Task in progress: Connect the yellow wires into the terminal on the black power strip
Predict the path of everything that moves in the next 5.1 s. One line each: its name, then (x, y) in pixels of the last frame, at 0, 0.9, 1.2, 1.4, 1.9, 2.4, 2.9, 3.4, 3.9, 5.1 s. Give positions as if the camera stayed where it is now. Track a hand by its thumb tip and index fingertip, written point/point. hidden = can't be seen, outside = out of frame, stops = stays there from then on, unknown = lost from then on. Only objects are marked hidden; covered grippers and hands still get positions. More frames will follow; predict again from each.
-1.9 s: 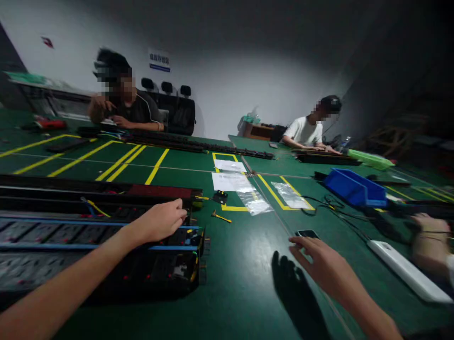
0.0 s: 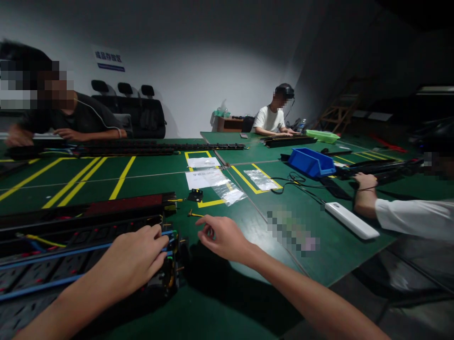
left hand: (161, 250)/(165, 247) (162, 236)/(158, 234) (165, 235)/(156, 238) (165, 234)/(158, 237) (164, 236)/(158, 238) (144, 243)/(128, 253) (141, 246)/(128, 250) (141, 247)/(128, 249) (142, 247)/(128, 249) (146, 245)/(129, 246)
right hand: (202, 235)/(197, 227) (203, 229)/(200, 229) (203, 230)/(200, 230) (203, 230)/(200, 230) (201, 229)/(200, 230) (170, 237)/(173, 231) (168, 238)/(175, 233) (169, 236)/(171, 234) (169, 237)/(172, 234) (199, 179)/(200, 191)

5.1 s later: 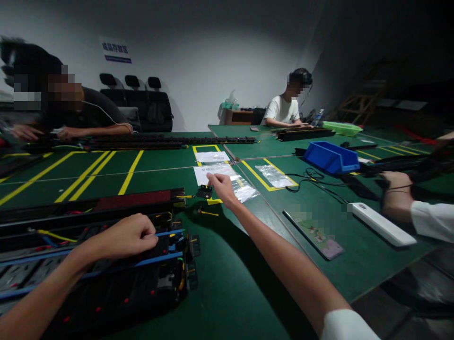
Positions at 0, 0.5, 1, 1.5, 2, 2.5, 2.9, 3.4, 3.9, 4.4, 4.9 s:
right hand: (208, 174)/(209, 187) (226, 175)/(222, 185) (224, 177)/(221, 187) (222, 178)/(220, 187) stops

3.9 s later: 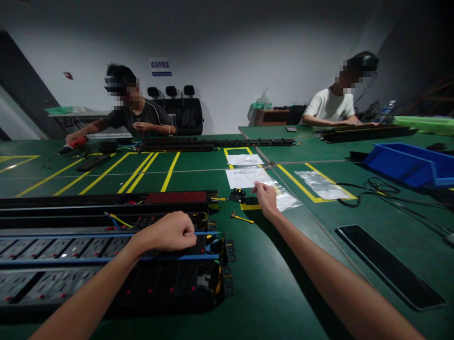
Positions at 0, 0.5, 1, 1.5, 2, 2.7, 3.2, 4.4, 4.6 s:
short yellow wire with metal lug: (243, 219) (243, 219) (243, 219) (243, 219) hidden hidden (239, 207) (243, 204) (243, 204)
right hand: (256, 182)/(253, 192) (256, 182)/(252, 193) (256, 182)/(252, 193) (233, 196)/(240, 204) (234, 228)/(233, 218) (235, 216)/(231, 216) (233, 199)/(233, 198) (238, 194)/(240, 193) (238, 195)/(240, 193)

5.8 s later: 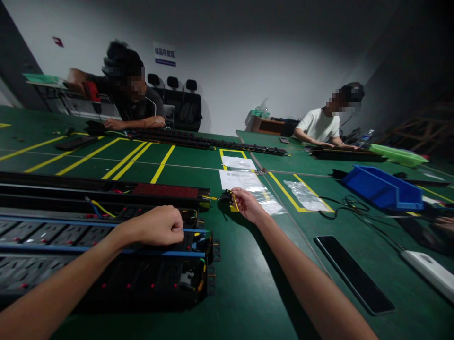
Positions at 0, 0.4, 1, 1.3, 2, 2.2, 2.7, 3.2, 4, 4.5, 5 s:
short yellow wire with metal lug: (235, 202) (234, 202) (231, 206) (231, 205) (224, 202) (228, 207) (229, 209) (228, 209) (227, 208) hidden hidden
right hand: (233, 192)/(232, 192) (232, 193)/(232, 192) (227, 197)/(227, 195) (227, 197)/(228, 195) (229, 196)/(230, 195) (228, 198)/(229, 196) (226, 202)/(227, 200) (225, 203)/(226, 202) (222, 202)/(222, 201) (222, 204)/(220, 202) (223, 207)/(219, 197)

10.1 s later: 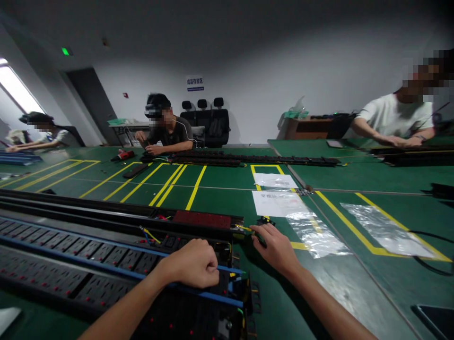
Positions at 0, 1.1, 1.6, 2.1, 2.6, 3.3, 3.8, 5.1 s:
left hand: (208, 275)/(200, 274) (212, 278)/(205, 282) (213, 278)/(208, 281) (212, 277)/(207, 281) (212, 277)/(206, 281) (210, 274)/(202, 278) (210, 273)/(201, 278) (208, 270)/(200, 270)
right hand: (255, 236)/(250, 229) (255, 238)/(252, 233) (254, 239)/(252, 237) (252, 237)/(261, 235) (252, 238)/(261, 241) (254, 235)/(259, 240) stops

